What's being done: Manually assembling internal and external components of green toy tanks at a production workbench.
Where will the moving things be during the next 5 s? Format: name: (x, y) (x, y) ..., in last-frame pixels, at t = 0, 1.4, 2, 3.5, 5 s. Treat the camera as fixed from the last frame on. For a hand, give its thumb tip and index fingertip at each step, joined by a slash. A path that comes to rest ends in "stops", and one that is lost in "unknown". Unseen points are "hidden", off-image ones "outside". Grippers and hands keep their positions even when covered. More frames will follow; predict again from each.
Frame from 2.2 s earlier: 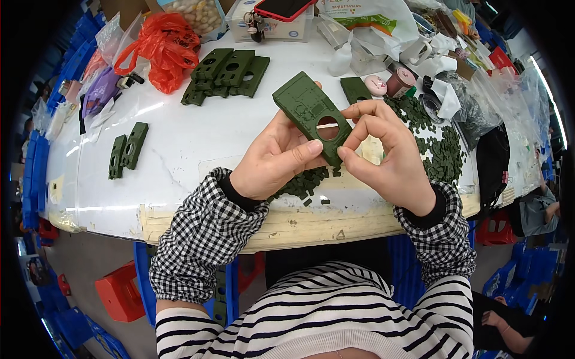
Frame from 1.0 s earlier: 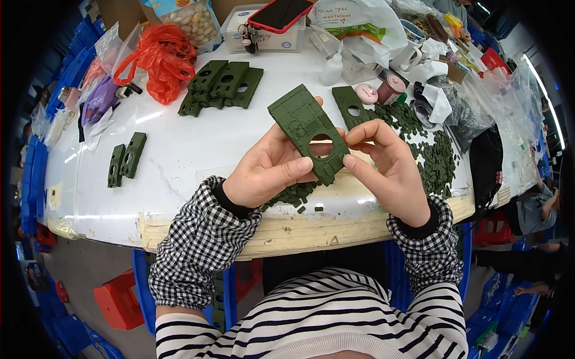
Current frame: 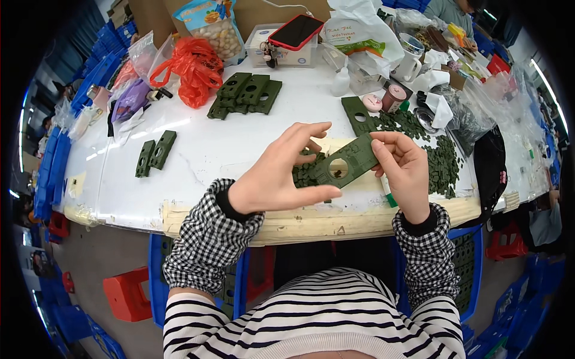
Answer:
green toy tank hull: (347, 163) (194, 145) stops
green toy tank hull: (163, 149) (162, 147) (180, 122) (332, 130) (332, 137)
small green plastic part: hidden hidden (410, 139) (373, 138) (350, 132)
left hand: (331, 193)/(331, 122) (165, 155)/(154, 144) (182, 139)/(166, 117) (321, 159)/(323, 123) (325, 165)/(329, 131)
right hand: (375, 143)/(369, 137) (433, 161)/(430, 160) (412, 141)/(415, 140) (377, 138)/(373, 131) (354, 135)/(355, 136)

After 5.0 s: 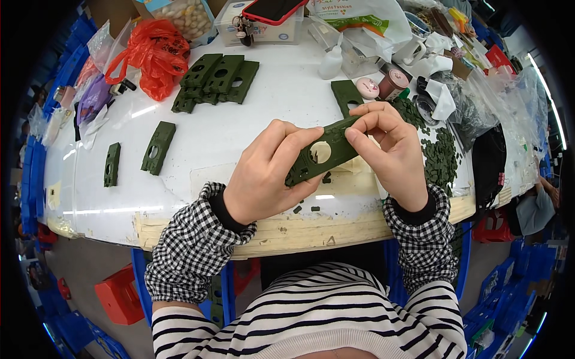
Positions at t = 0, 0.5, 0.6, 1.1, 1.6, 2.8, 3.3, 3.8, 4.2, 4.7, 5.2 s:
green toy tank hull: (327, 149) (327, 149) (328, 150) (330, 151) (332, 157) (305, 113) (325, 133) (337, 152) (336, 165) (337, 168) (336, 170)
small green plastic part: hidden hidden hidden hidden hidden hidden (368, 163) (353, 150) (324, 152) (315, 158) (315, 159)
left hand: (313, 169)/(319, 131) (311, 170)/(318, 131) (312, 169)/(319, 131) (312, 172)/(320, 132) (314, 174)/(323, 136) (295, 140)/(273, 90) (317, 166)/(302, 106) (319, 179)/(314, 115) (326, 188)/(321, 125) (322, 191)/(324, 126) (325, 190)/(325, 129)
right hand: (350, 136)/(351, 135) (350, 135)/(354, 137) (350, 137)/(355, 136) (353, 138)/(360, 138) (358, 138)/(367, 123) (319, 222)/(325, 220) (368, 172)/(367, 158) (361, 156)/(360, 149) (330, 159)/(334, 152) (322, 165)/(328, 159) (325, 165)/(332, 158)

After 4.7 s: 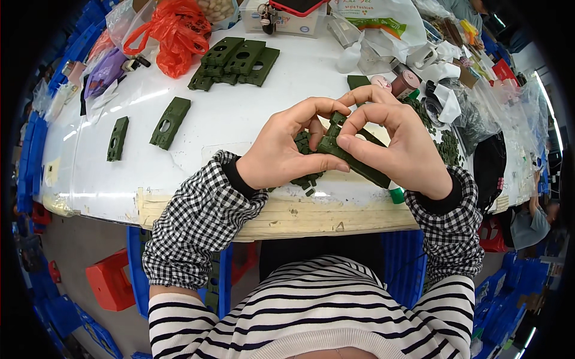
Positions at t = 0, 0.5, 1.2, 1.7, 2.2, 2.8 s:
green toy tank hull: (356, 151) (355, 152) (356, 154) (321, 213) (329, 141) (316, 124)
left hand: (339, 173)/(344, 111) (343, 171)/(347, 113) (339, 174)/(349, 113) (318, 185)/(338, 117) (337, 156)/(342, 105) (324, 152)/(326, 106)
right hand: (344, 145)/(349, 141) (346, 146)/(352, 140) (350, 142)/(358, 136) (350, 197)/(327, 151) (358, 176)/(379, 136) (438, 149)/(443, 148)

